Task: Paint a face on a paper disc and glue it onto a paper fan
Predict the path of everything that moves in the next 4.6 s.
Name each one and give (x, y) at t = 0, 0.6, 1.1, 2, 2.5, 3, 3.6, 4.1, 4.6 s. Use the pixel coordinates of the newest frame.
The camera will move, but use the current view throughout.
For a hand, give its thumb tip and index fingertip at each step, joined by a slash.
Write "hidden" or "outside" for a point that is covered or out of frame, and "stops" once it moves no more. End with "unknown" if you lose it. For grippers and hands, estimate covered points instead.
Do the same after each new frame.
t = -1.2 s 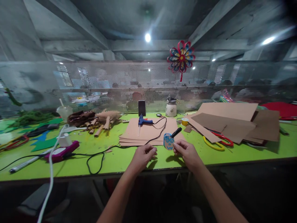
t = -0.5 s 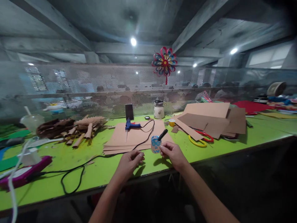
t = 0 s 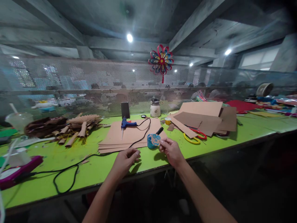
paper disc with blue painted face: (155, 140) (144, 149) (143, 151) (143, 151) (142, 150) (142, 151) (144, 156) hidden hidden
blue paint jar with brush: (151, 142) (151, 142) (151, 142) (152, 141) (152, 141) (158, 133) (141, 113) (138, 115) (135, 117)
left hand: (140, 152)/(140, 153) (140, 151)/(140, 153) (139, 152)/(139, 155) (139, 152)/(138, 155) (138, 151)/(138, 156) (139, 151)/(138, 157) (139, 157)/(140, 163) unknown
right hand: (159, 141)/(160, 145) (148, 149)/(151, 153) (150, 148)/(151, 152) (151, 145)/(151, 130) (151, 146)/(152, 129) (155, 135)/(158, 124) (140, 111)/(141, 110) unknown

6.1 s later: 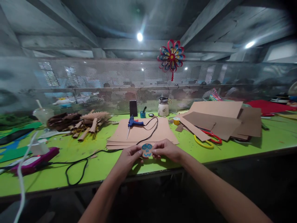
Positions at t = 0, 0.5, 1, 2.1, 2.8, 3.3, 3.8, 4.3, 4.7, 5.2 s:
paper disc with blue painted face: (147, 150) (147, 150) (149, 149) (151, 143) (149, 146) (146, 155) stops
pleated brown paper fan: (95, 118) (95, 118) (95, 118) (95, 118) (90, 112) (121, 99) (109, 100) (108, 99) (120, 101) (135, 108)
blue hot glue gun: (134, 123) (134, 123) (134, 123) (134, 123) (134, 123) (134, 123) (131, 123) (138, 118) (156, 107) (153, 113)
left hand: (145, 150)/(145, 152) (145, 151)/(146, 152) (144, 149)/(146, 148) (97, 116)/(95, 115) (93, 117)/(90, 118) (123, 111)/(125, 112) (109, 114)/(109, 114) (107, 114)/(107, 113) (123, 116)/(126, 119) (135, 123)/(136, 128)
right hand: (151, 153)/(153, 156) (151, 152)/(153, 155) (152, 149)/(154, 153) (153, 143)/(157, 148) (152, 146)/(155, 151) (150, 132)/(152, 136) (132, 126)/(133, 122) (137, 120)/(138, 118) (155, 108)/(153, 114) (153, 114)/(149, 120)

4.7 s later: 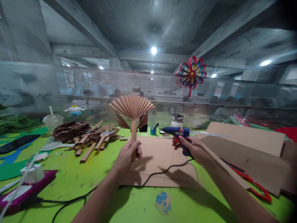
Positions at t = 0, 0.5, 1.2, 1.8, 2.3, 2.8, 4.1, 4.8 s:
pleated brown paper fan: (134, 116) (152, 124) (154, 126) (154, 127) stops
blue hot glue gun: (179, 133) (178, 143) (176, 143) stops
left hand: (139, 141)/(141, 143) (153, 152)/(153, 158) (157, 154)/(153, 162) stops
right hand: (180, 137)/(175, 142) (181, 148)/(174, 154) (179, 145)/(171, 151) (179, 146)/(172, 153) (177, 147)/(171, 154) stops

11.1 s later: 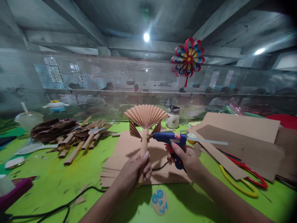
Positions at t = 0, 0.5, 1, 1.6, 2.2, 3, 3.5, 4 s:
pleated brown paper fan: (146, 124) (146, 125) (144, 124) (145, 124) (145, 124) (144, 124) (122, 124) (125, 123)
blue hot glue gun: (174, 140) (172, 142) (172, 142) (173, 141) (171, 144) (173, 142) (177, 131) (149, 134)
left hand: (151, 154)/(146, 163) (150, 153)/(146, 162) (149, 153)/(146, 162) (150, 154)/(146, 164) (150, 153)/(145, 162) (149, 153)/(146, 161) (134, 143)/(135, 149) (134, 143)/(138, 143)
right hand: (172, 144)/(167, 151) (170, 146)/(166, 154) (170, 146)/(166, 154) (171, 145)/(167, 152) (168, 148)/(166, 157) (170, 147)/(167, 157) (172, 131)/(170, 138) (150, 127)/(150, 124)

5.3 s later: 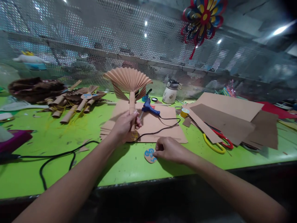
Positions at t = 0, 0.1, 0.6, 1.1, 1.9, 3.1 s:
paper disc with blue painted face: (150, 155) (150, 155) (150, 156) (148, 158) (145, 102) (145, 106)
pleated brown paper fan: (131, 89) (131, 89) (134, 89) (135, 90) (141, 89) (147, 93)
left hand: (138, 111)/(141, 114) (138, 111)/(141, 114) (140, 112)/(143, 113) (142, 112)/(144, 112) (142, 115)/(144, 115) (141, 114)/(144, 123)
right hand: (155, 154)/(158, 153) (155, 154)/(158, 153) (154, 154)/(157, 154) (152, 157)/(156, 157) (150, 102)/(152, 107) (149, 107)/(151, 112)

